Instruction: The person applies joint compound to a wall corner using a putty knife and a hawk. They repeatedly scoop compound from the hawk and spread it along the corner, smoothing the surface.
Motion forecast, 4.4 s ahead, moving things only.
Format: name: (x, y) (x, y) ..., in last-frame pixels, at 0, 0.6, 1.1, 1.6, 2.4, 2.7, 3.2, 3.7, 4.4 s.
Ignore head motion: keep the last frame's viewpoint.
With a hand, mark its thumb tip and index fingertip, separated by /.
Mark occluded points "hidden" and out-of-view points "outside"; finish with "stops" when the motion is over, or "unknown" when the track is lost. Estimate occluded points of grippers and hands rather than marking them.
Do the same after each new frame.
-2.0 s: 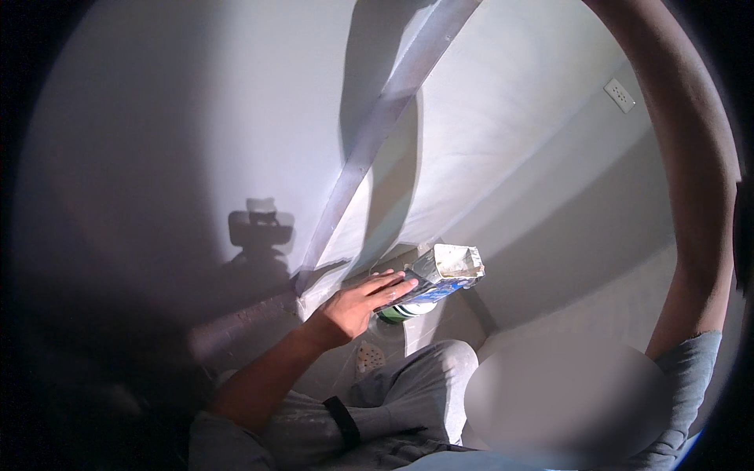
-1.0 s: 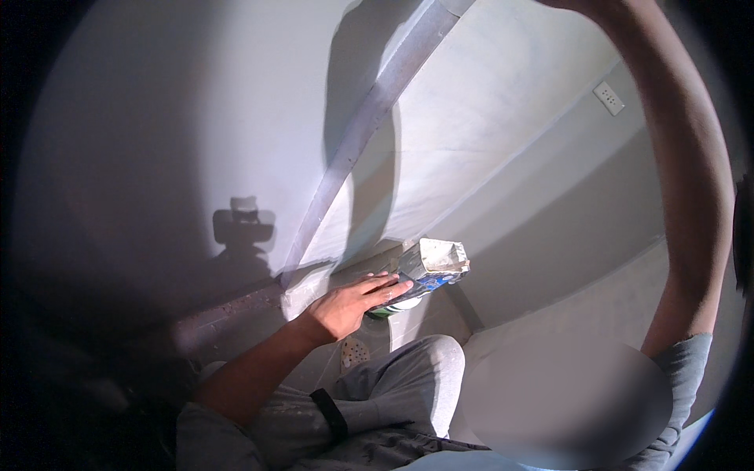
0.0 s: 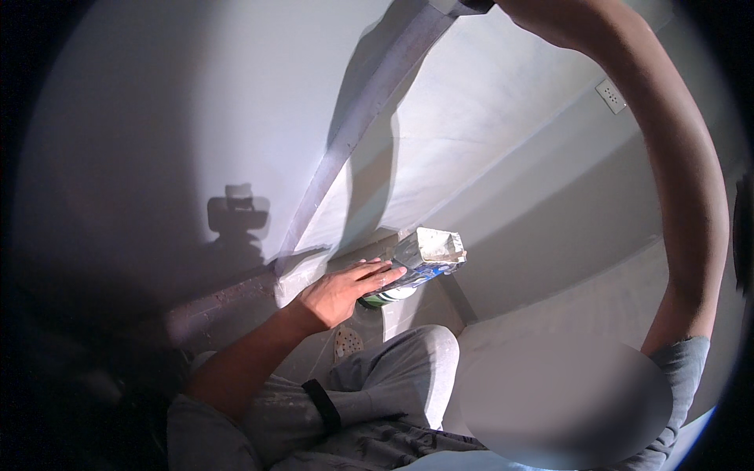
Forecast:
putty-speckled metal scraper blade: (389, 284) (392, 289) (390, 285) (392, 286) (392, 284) (404, 291) (391, 287) (386, 285) (395, 288)
dark metal scraper blade: (469, 6) (440, 12) (459, 25) (439, 20) (438, 44) (443, 26) outside (474, 6) (430, 30)
left hand: (353, 291)/(402, 269) (358, 297)/(408, 275) (356, 294)/(406, 271) (359, 295)/(407, 272) (359, 293)/(407, 267) (369, 298)/(418, 276) (357, 295)/(405, 273) (353, 292)/(400, 270) (361, 296)/(406, 274)
right hand: outside/(503, 1) outside (478, 15)/(490, 23) outside (454, 33)/(466, 38) outside outside outside outside

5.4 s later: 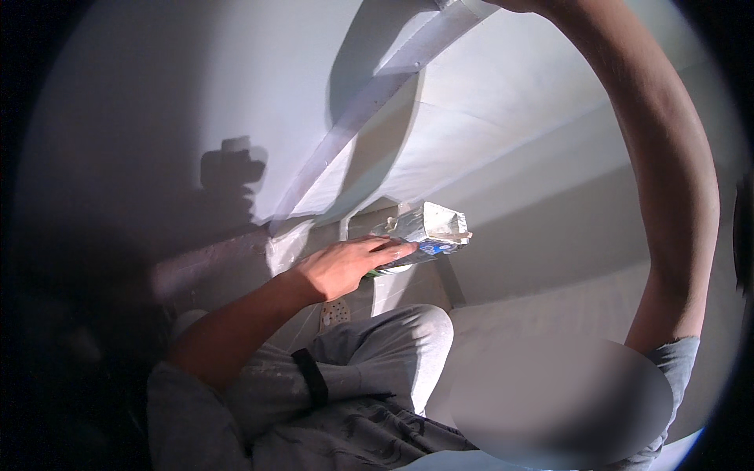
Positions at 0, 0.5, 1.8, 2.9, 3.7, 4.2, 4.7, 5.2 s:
putty-speckled metal scraper blade: (401, 260) (402, 259) (405, 260) (405, 259) (405, 261) (407, 260) (379, 207) (390, 206)
dark metal scraper blade: (474, 6) (470, 14) (446, 24) (434, 37) (442, 40) (446, 42) (559, 180) (433, 235)
left hand: (358, 266)/(414, 245) (360, 267)/(418, 244) (363, 266)/(419, 246) (362, 269)/(417, 248) (364, 270)/(419, 250) (363, 271)/(419, 247) (366, 204)/(373, 195) (382, 215)/(394, 198)
right hand: outside outside/(516, 7) (470, 3)/(487, 15) (446, 3)/(455, 9) outside (454, 5)/(474, 14) (557, 195)/(560, 183) (421, 230)/(420, 204)

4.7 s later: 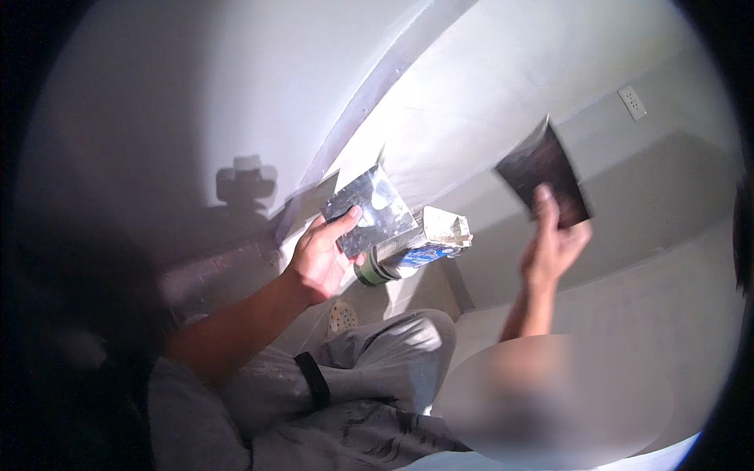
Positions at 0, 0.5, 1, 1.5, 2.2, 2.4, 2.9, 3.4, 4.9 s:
putty-speckled metal scraper blade: (369, 212) (377, 211) (377, 208) (366, 236) (382, 244) (381, 241) (387, 243) stops
dark metal scraper blade: (543, 174) (423, 238) (441, 238) (428, 161) (403, 60) (405, 64) hidden hidden hidden
left hand: (356, 210)/(363, 202) (369, 219)/(381, 203) (343, 223)/(387, 211) (343, 247)/(386, 229) (361, 260)/(406, 240) (360, 259)/(404, 240) (360, 259)/(409, 244) stops
right hand: (542, 189)/(545, 177) (411, 233)/(409, 208) (470, 247)/(449, 207) (456, 4)/outside (400, 19)/(406, 28) (406, 27)/(418, 38) (433, 18)/(429, 32) (394, 24)/(397, 36) (403, 40)/(419, 46)

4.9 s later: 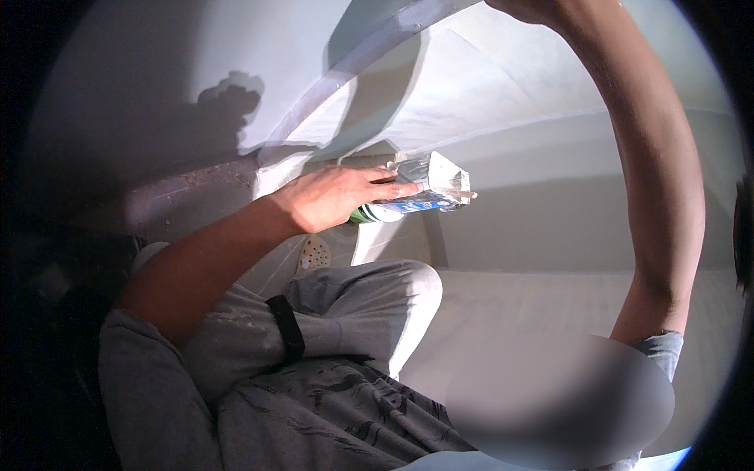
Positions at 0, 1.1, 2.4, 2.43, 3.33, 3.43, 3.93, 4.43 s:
putty-speckled metal scraper blade: (391, 184) (399, 147) (378, 164) (378, 166) (378, 168) (378, 169) (382, 174) (381, 175)
dark metal scraper blade: hidden (456, 164) outside outside (433, 8) (440, 11) hidden hidden
left hand: (359, 199)/(419, 190) (388, 144)/(397, 129) (360, 188)/(410, 162) (360, 189)/(409, 164) (352, 188)/(401, 168) (347, 188)/(404, 170) (360, 192)/(407, 176) (358, 190)/(405, 175)
right hand: outside (439, 180)/(470, 150) outside outside outside outside/(496, 11) outside outside

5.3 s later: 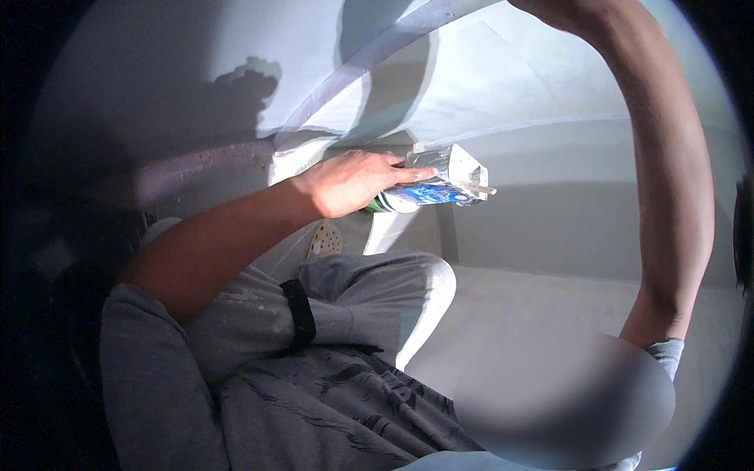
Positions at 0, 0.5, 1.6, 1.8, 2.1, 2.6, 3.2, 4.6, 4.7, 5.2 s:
putty-speckled metal scraper blade: (406, 170) (403, 165) (403, 149) (397, 140) (424, 115) (388, 144) (394, 152) (406, 164) (413, 172) (393, 140)
dark metal scraper blade: hidden hidden (618, 137) (553, 155) (490, 160) (612, 31) hidden (502, 170) (475, 188) (439, 157)
left hand: (386, 179)/(430, 172) (384, 176)/(429, 170) (391, 165)/(428, 144) (398, 137)/(399, 126) (427, 104)/(426, 100) (392, 148)/(395, 130) (396, 137)/(403, 138) (410, 167)/(402, 143) (409, 174)/(401, 150) (392, 152)/(381, 103)
right hand: outside outside (618, 165)/(611, 131) (560, 172)/(553, 157) (474, 182)/(517, 165) (625, 72)/(618, 43) outside (496, 180)/(522, 168) (462, 193)/(496, 176) (452, 160)/(447, 127)

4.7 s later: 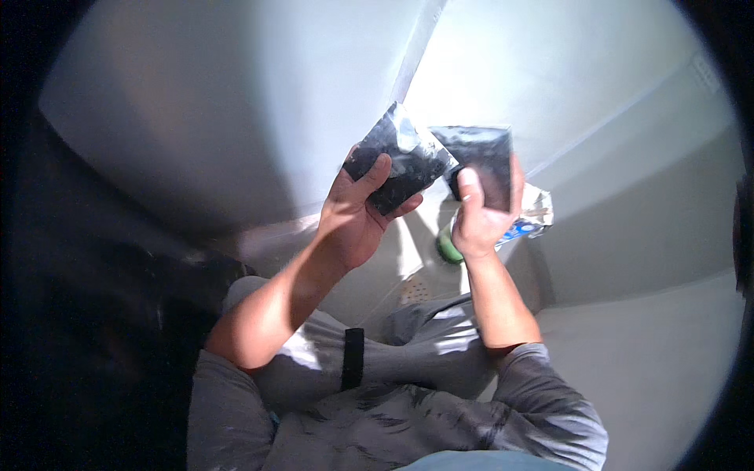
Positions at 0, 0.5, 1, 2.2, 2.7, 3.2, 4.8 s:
putty-speckled metal scraper blade: (399, 159) (354, 128) (378, 152) (444, 144) (448, 189) (409, 192) hidden
dark metal scraper blade: (477, 162) (447, 151) (431, 165) (503, 180) (523, 214) (512, 235) (463, 171)
left hand: (385, 155)/(389, 145) (342, 132)/(341, 107) (384, 167)/(377, 131) (448, 155)/(448, 133) (444, 204)/(448, 192) (403, 198)/(407, 186) (148, 50)/(194, 16)
right hand: (466, 172)/(495, 143) (453, 146)/(450, 124) (434, 160)/(429, 130) (504, 199)/(502, 177) (526, 214)/(534, 212) (516, 233)/(515, 239) (482, 164)/(468, 155)

